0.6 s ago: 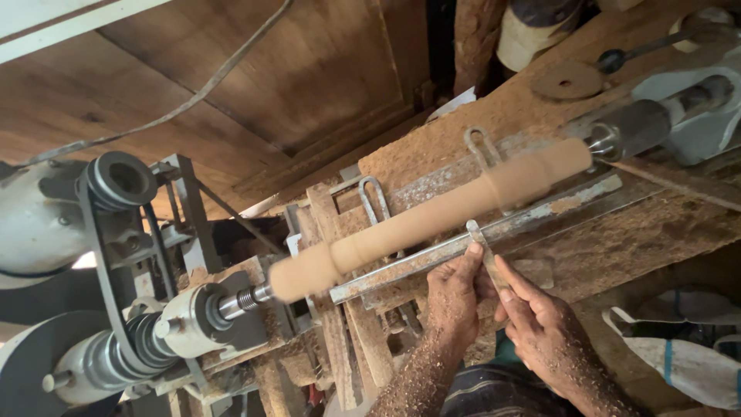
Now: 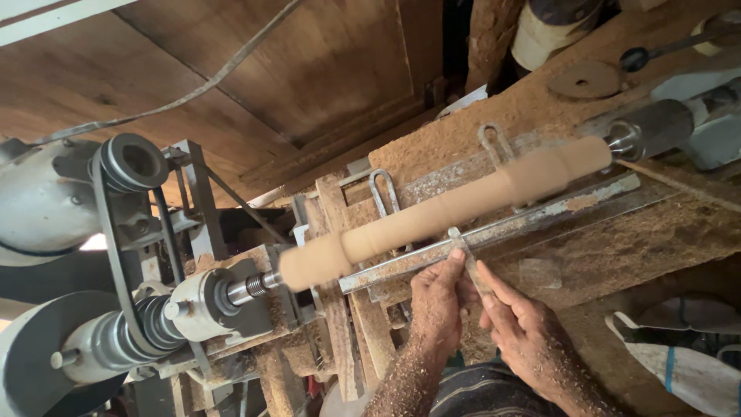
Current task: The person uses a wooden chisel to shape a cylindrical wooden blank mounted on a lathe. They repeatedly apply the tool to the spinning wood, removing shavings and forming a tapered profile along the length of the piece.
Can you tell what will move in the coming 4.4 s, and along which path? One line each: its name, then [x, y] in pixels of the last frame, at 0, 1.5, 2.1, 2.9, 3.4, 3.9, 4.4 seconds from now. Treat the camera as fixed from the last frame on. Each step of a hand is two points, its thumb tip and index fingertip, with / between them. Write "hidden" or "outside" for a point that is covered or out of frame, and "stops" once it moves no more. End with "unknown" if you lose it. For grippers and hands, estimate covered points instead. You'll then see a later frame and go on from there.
metal turning chisel: [470, 264] [491, 257] [517, 250] [479, 262] [468, 265] [457, 267] [446, 271]
left hand: [456, 255]/[471, 271] [477, 247]/[493, 262] [501, 237]/[516, 252] [466, 251]/[481, 267] [453, 255]/[467, 270] [442, 258]/[457, 273] [431, 261]/[446, 274]
right hand: [485, 300]/[479, 268] [504, 294]/[500, 262] [526, 286]/[525, 255] [496, 296]/[489, 265] [482, 301]/[477, 267] [473, 303]/[465, 267] [464, 308]/[454, 271]

